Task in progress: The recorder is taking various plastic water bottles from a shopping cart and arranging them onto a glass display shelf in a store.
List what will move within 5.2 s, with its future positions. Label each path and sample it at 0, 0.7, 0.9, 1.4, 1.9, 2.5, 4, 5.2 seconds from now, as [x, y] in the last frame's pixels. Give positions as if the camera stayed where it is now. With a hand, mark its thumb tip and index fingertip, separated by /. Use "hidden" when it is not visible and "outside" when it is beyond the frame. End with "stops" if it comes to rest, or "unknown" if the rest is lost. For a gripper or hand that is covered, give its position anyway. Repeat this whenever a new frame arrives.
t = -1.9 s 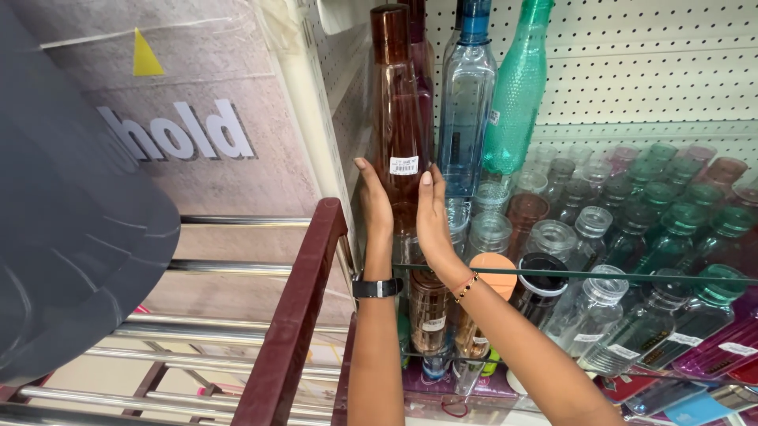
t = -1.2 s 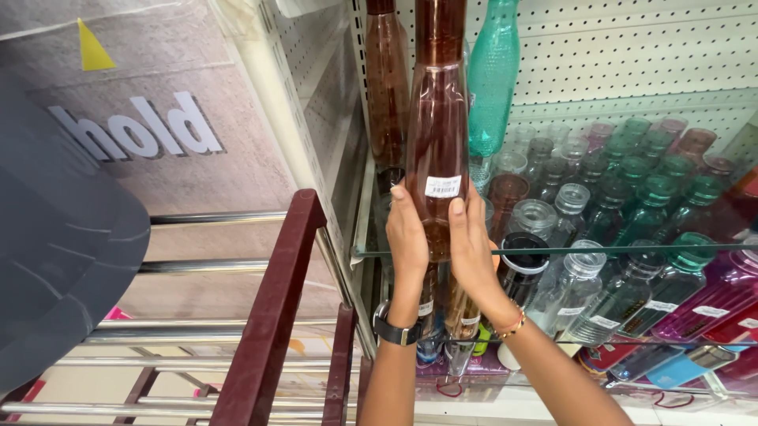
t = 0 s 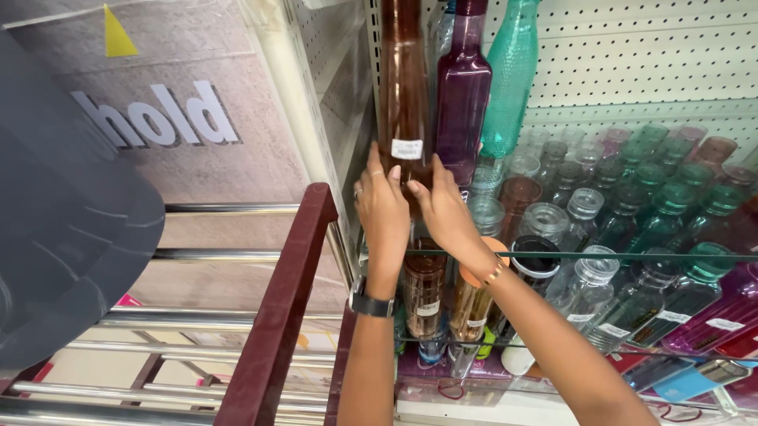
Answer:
brown round bottle: [405, 106] [397, 83] [397, 86] [369, 123] stops
clear grey square bottle: hidden hidden hidden hidden outside outside outside [578, 143]
left hand: [398, 165]/[372, 143] [391, 151]/[365, 124] [395, 151]/[367, 130] [548, 303]/[541, 268] outside outside outside [571, 174]/[539, 125]
right hand: [414, 180]/[439, 153] [405, 171]/[427, 143] [416, 182]/[428, 148] [571, 302]/[599, 279] outside outside outside [561, 199]/[604, 146]

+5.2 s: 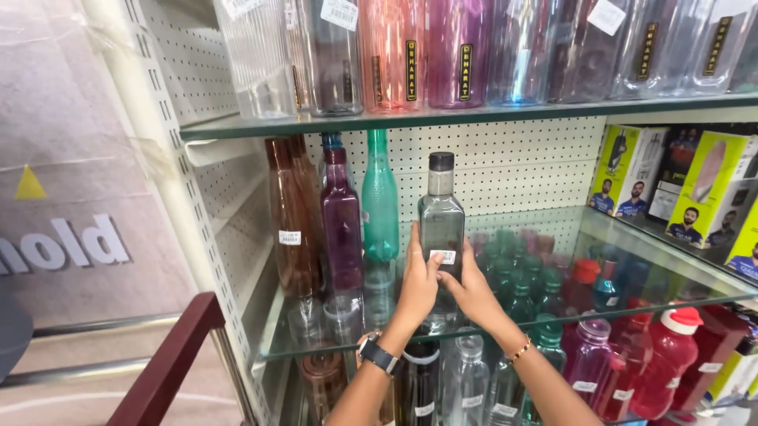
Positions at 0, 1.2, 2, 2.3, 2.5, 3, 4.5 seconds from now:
clear grey square bottle: [441, 231] [425, 197] hidden hidden hidden hidden [407, 168]
blue square bottle: outside outside outside outside outside outside [483, 383]
left hand: [438, 252]/[411, 220] [424, 228]/[411, 229] [560, 359]/[538, 335] outside outside outside [492, 425]/[435, 337]
right hand: [440, 273]/[459, 232] [425, 238]/[441, 209] [565, 370]/[592, 325] outside outside outside outside/[496, 411]

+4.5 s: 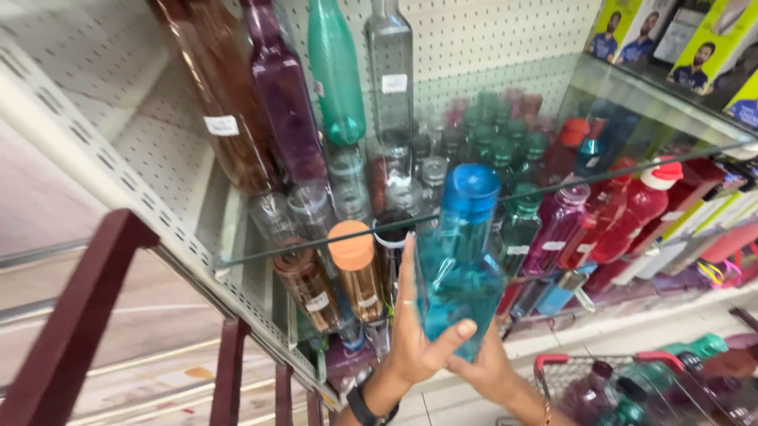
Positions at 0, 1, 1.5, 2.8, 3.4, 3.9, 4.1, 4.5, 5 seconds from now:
blue square bottle: [459, 275] [388, 74] [375, 54] hidden hidden hidden [344, 50] stops
grey bottle with orange sticker: hidden hidden hidden outside outside [629, 348] [539, 334] [442, 251] [406, 97]
left hand: [469, 322]/[408, 237] [390, 136]/[362, 83] [388, 115]/[355, 71] outside outside [593, 425]/[568, 345] [533, 391]/[498, 312] [452, 317]/[395, 227] [405, 137]/[362, 90]
right hand: [452, 355]/[471, 291] [396, 150]/[418, 106] [395, 141]/[414, 96] outside outside [604, 337]/[653, 307] [579, 283]/[562, 297] [471, 303]/[482, 221] [409, 157]/[433, 99]

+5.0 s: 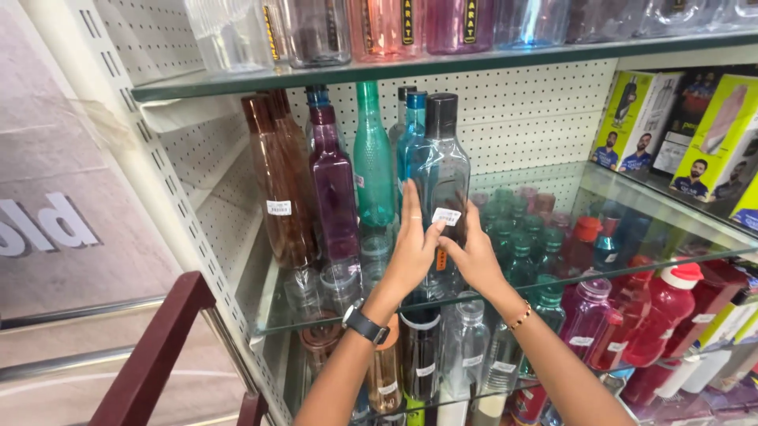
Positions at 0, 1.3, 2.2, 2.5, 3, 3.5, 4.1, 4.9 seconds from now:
grey bottle with orange sticker: [441, 189] [438, 146] stops
green ribbed square bottle: hidden hidden outside outside outside outside [512, 382] [476, 172]
left hand: [438, 221]/[404, 181] [426, 201]/[388, 180] outside outside outside outside outside/[481, 378] [471, 224]/[451, 186]
right hand: [441, 238]/[462, 191] [428, 229]/[455, 190] outside outside outside outside outside/[556, 413] [472, 231]/[498, 180]

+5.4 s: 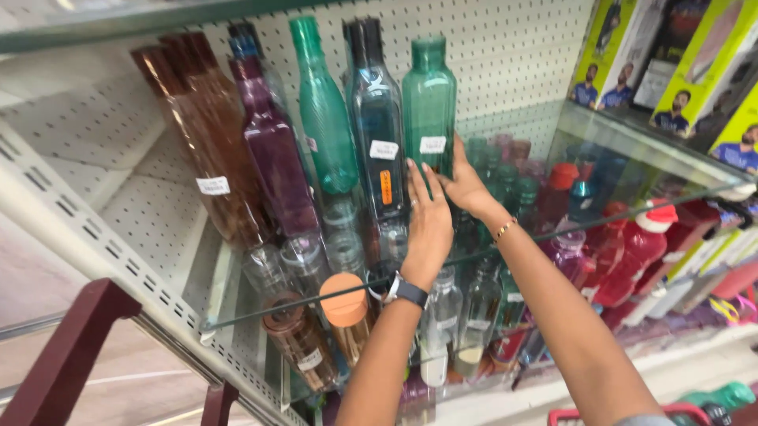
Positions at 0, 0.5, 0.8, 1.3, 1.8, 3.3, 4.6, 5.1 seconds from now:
purple square bottle with pink label: hidden hidden outside outside outside [411, 199] hidden hidden
left hand: [434, 210]/[423, 166] [502, 249]/[496, 215] [597, 400]/[592, 365] outside outside [424, 256]/[366, 204] [556, 388]/[548, 353] outside
right hand: [433, 176]/[450, 128] [504, 240]/[538, 203] [601, 396]/[616, 367] outside unknown

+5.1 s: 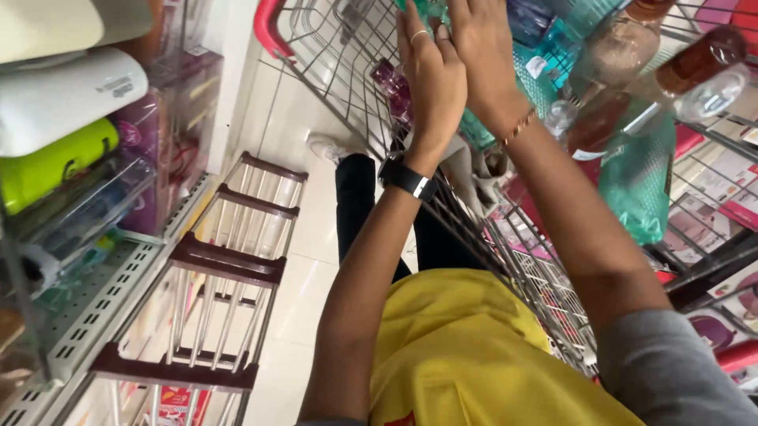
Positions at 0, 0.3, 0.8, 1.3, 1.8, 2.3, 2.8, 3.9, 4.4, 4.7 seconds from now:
purple round bottle: [417, 170] [435, 129] [457, 79] outside outside hidden hidden hidden hidden hidden
left hand: [444, 31]/outside [465, 16]/outside [480, 152]/[396, 69] outside outside unknown

